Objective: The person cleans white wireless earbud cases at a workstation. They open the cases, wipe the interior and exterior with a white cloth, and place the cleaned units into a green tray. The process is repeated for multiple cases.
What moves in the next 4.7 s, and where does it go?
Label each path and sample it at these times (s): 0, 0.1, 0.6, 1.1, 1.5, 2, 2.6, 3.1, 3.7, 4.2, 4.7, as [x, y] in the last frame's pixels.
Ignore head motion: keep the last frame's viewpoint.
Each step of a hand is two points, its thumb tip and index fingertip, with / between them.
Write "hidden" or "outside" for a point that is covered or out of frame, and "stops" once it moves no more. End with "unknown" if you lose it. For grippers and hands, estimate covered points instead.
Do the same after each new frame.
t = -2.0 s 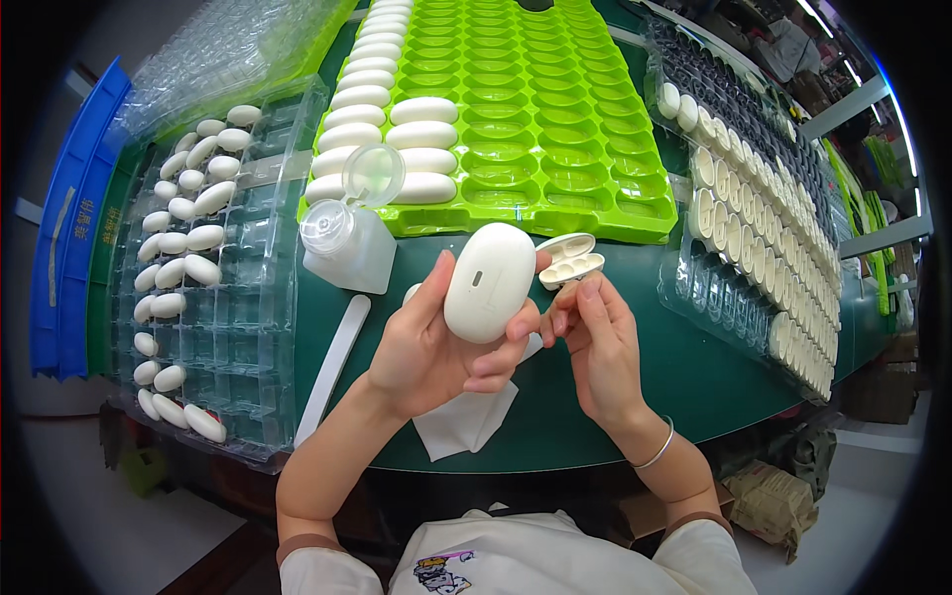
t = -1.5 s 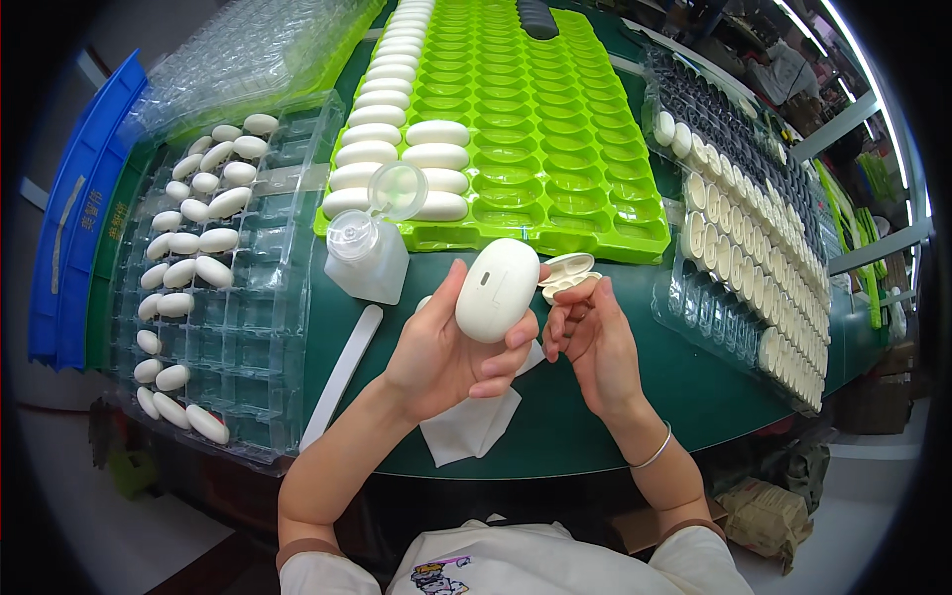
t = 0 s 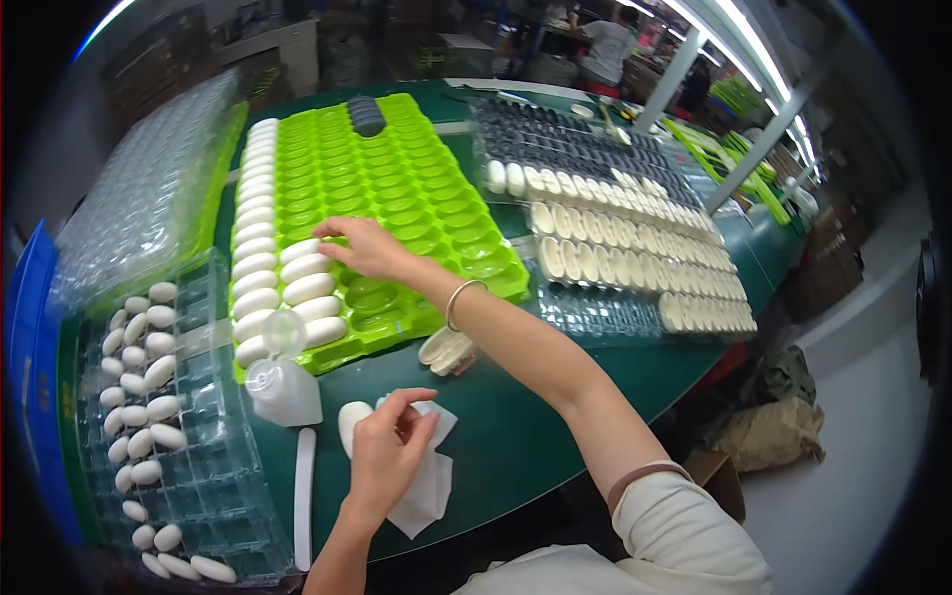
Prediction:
white earbud case outer shell: [671, 311] [671, 311] [669, 303] [400, 472] [392, 469] [412, 459] [418, 428] [430, 413] [441, 418] [449, 424] [441, 434]
white earbud case insert with hinged lid: [213, 568] [213, 568] [213, 568] [213, 568] [214, 572] [230, 514] [372, 423] [386, 429] [403, 436] stops
left hand: [435, 418]/[430, 398] [434, 418]/[431, 401] [414, 404]/[414, 388] [360, 489]/[339, 461] [202, 582]/[199, 558] [243, 542]/[216, 511] [407, 411]/[400, 393] [420, 412]/[413, 406] [390, 558]/[390, 528] [420, 429]/[406, 399] [416, 424]/[410, 410]
right hand: [321, 248]/[321, 235] [388, 252]/[386, 236] [668, 317]/[677, 318] [430, 480]/[408, 450] [415, 478]/[395, 426] [436, 464]/[408, 415] [436, 445]/[428, 396] [434, 445]/[434, 400] [457, 399]/[400, 369] [454, 394]/[402, 399] [433, 402]/[414, 414]

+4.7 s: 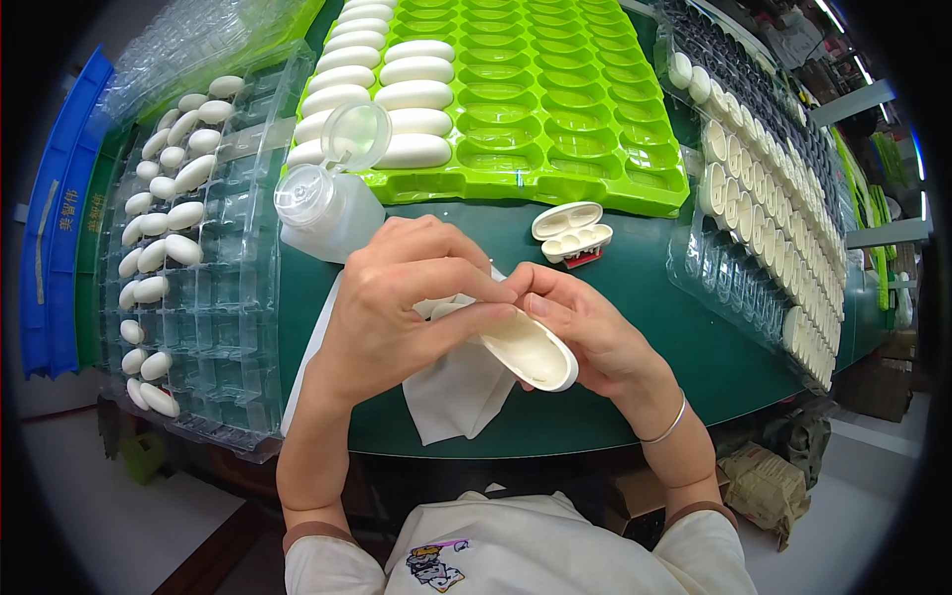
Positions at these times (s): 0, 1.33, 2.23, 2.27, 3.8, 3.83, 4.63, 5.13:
white earbud case outer shell: [525, 347] [595, 283] [617, 335] [613, 335] [581, 291] [580, 295] [588, 328] [586, 305]
white earbud case insert with hinged lid: [470, 322] [470, 322] [470, 322] [470, 322] [511, 264] [514, 268] [525, 302] [514, 279]
left hand: [493, 314]/[495, 293] [529, 342]/[543, 300] [515, 338]/[513, 262] [510, 336]/[509, 263] [518, 295]/[508, 221] [520, 298]/[511, 223] [521, 314]/[539, 249] [472, 233]/[504, 229]
right hand: [532, 296]/[497, 300] [567, 315]/[582, 244] [624, 363]/[640, 282] [624, 370]/[644, 287] [550, 295]/[549, 264] [542, 297]/[545, 270] [561, 274]/[547, 298] [536, 311]/[535, 284]

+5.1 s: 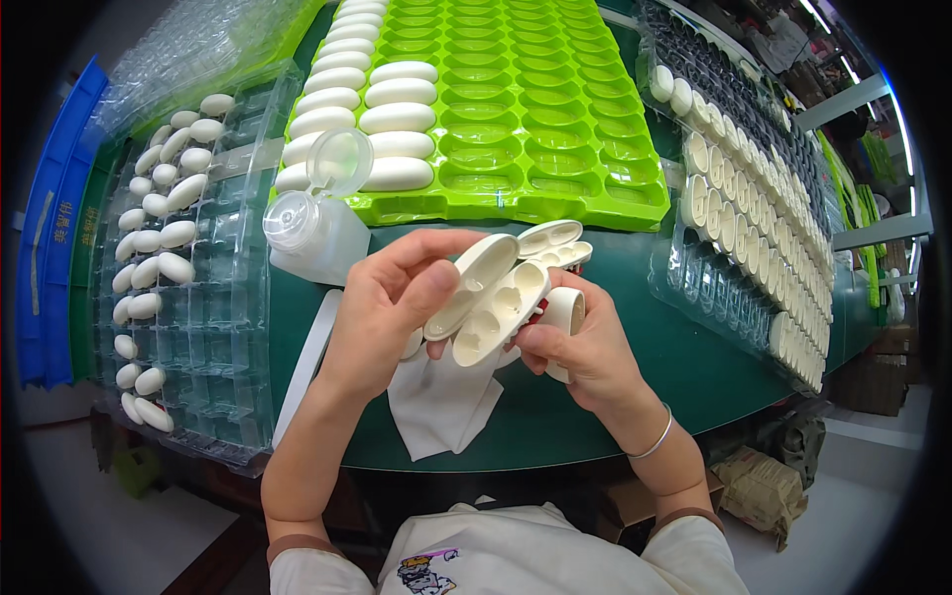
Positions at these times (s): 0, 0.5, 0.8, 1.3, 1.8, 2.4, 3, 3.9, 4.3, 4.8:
white earbud case outer shell: [562, 323] [563, 355] [564, 339] [572, 322] [563, 337] [596, 351] [587, 281] [589, 342] [581, 338] hidden
white earbud case insert with hinged lid: [489, 300] [509, 312] [506, 310] [510, 290] [501, 344] [552, 338] [559, 341] [530, 311] [519, 303] [514, 284]
white cleaning cloth: [443, 394] [443, 394] [443, 394] [446, 392] [442, 290] [519, 282] [492, 308] [187, 184] [301, 211] [488, 329]
left hand: [446, 259]/[481, 251] [421, 267]/[473, 247] [405, 299]/[435, 228] [451, 317]/[440, 305] [451, 288]/[445, 254] [467, 323]/[496, 284] [456, 326]/[475, 245] [206, 244]/[183, 204] [283, 256]/[292, 203] [485, 376]/[496, 328]
right hand: [513, 331]/[512, 303] [523, 342]/[511, 300] [527, 338]/[510, 302] [554, 295]/[530, 284] [529, 311]/[498, 306] [560, 274]/[522, 278] [564, 285]/[532, 285] [569, 287]/[508, 273] [560, 295]/[515, 251] [536, 328]/[540, 263]

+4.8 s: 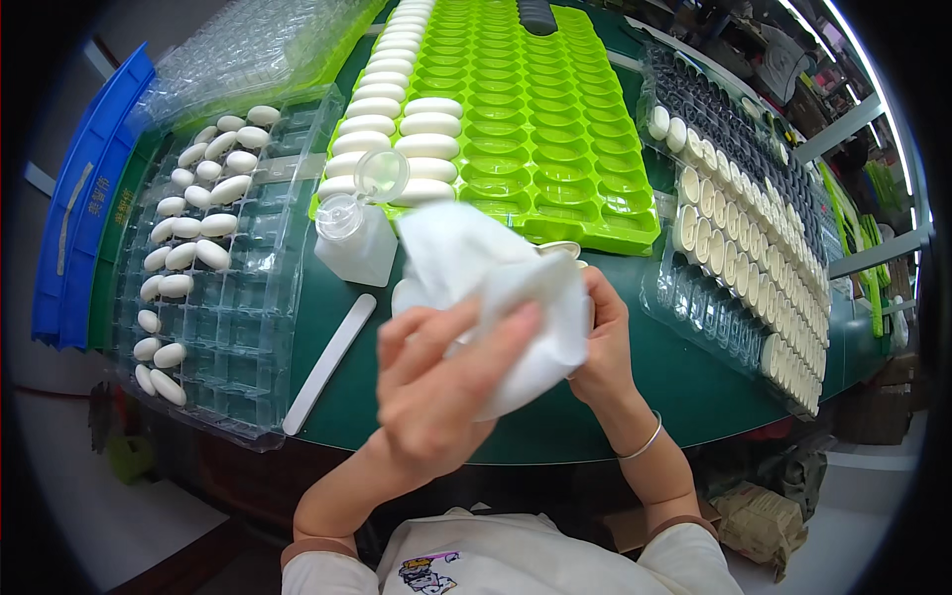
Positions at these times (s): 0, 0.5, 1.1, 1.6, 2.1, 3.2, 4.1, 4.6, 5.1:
white earbud case outer shell: hidden hidden [598, 331] [591, 339] [587, 332] [577, 339] [556, 304] [548, 277] [561, 271]
white earbud case insert with hinged lid: [521, 284] [518, 265] [554, 283] [556, 296] [550, 297] [538, 304] [530, 288] [518, 264] [516, 257]
white cleaning cloth: [498, 297] [525, 328] [490, 363] [480, 380] stops
left hand: [494, 347]/[505, 297] [530, 364]/[547, 324] [479, 400]/[497, 367] [490, 396]/[473, 348] [535, 294]/[548, 285] [504, 270]/[514, 236] [536, 294]/[530, 260] [520, 283]/[517, 244] [515, 276]/[514, 235]
right hand: [537, 320]/[543, 268] [546, 322]/[557, 291] [573, 309]/[585, 281] [578, 312]/[589, 283] [557, 321]/[566, 290] [567, 313]/[568, 282] [591, 283]/[548, 232] [551, 294]/[563, 225] [564, 295]/[566, 234]

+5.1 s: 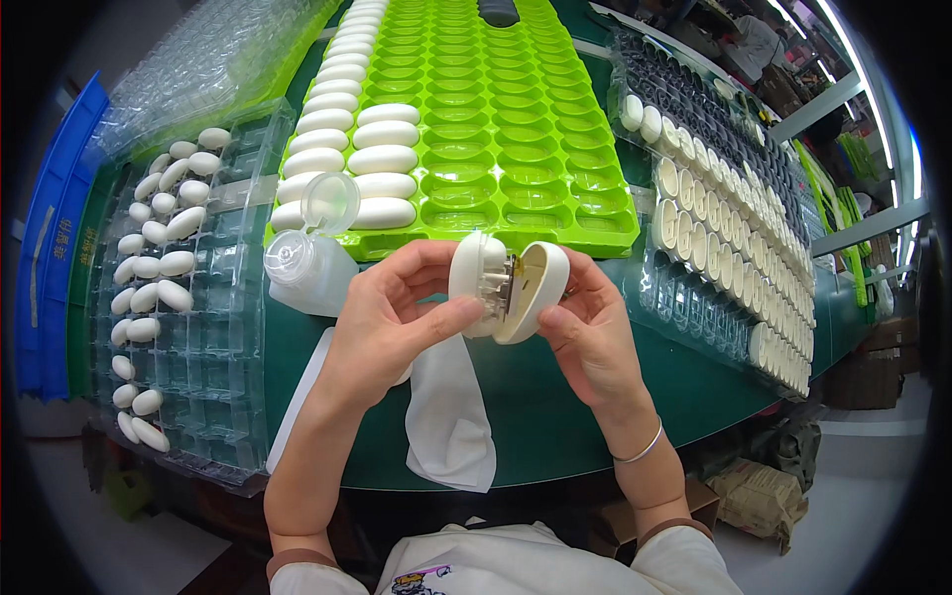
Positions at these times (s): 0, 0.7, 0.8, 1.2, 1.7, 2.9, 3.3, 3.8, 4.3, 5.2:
white earbud case outer shell: [533, 293] [517, 372] [512, 377] [509, 389] [507, 395] [503, 354] [472, 362] [490, 373] [488, 346] [474, 324]
white earbud case insert with hinged lid: [480, 284] [475, 372] [472, 377] [474, 385] [476, 391] [480, 308] [474, 316] [493, 329] [481, 370] [473, 308]
left hand: [481, 308]/[478, 257] [466, 385]/[469, 380] [465, 388]/[467, 388] [462, 402]/[468, 407] [463, 428]/[474, 413] [494, 353]/[479, 321] [510, 391]/[453, 309] [504, 411]/[466, 323] [493, 382]/[470, 299] [415, 287]/[451, 330]
right hand: [537, 321]/[535, 250] [513, 390]/[527, 393] [512, 393]/[519, 401] [509, 396]/[512, 411] [513, 410]/[516, 415] [475, 384]/[513, 337] [507, 389]/[506, 315] [517, 412]/[533, 335] [506, 407]/[529, 376] [522, 305]/[512, 319]

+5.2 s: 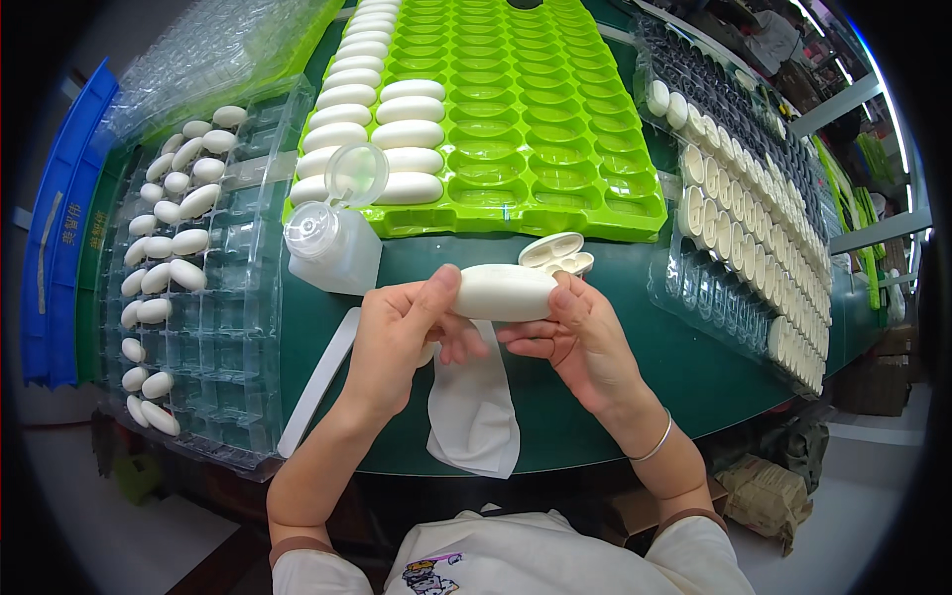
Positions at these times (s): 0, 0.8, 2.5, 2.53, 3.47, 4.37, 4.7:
white earbud case outer shell: [504, 303] [539, 353] [543, 342] [545, 341] [541, 362] [506, 309] [478, 285]
white earbud case insert with hinged lid: [503, 287] [519, 321] [543, 308] [541, 307] [544, 326] [502, 292] [495, 289]
left hand: [444, 263]/[479, 310] [556, 379]/[510, 345] [513, 374]/[463, 306] [512, 374]/[469, 314] [519, 376]/[443, 296] [510, 330]/[501, 270] [434, 256]/[502, 300]
right hand: [555, 285]/[542, 300] [589, 263]/[543, 297] [517, 379]/[556, 299] [520, 377]/[558, 299] [522, 389]/[564, 326] [536, 317]/[519, 309] [575, 274]/[525, 333]

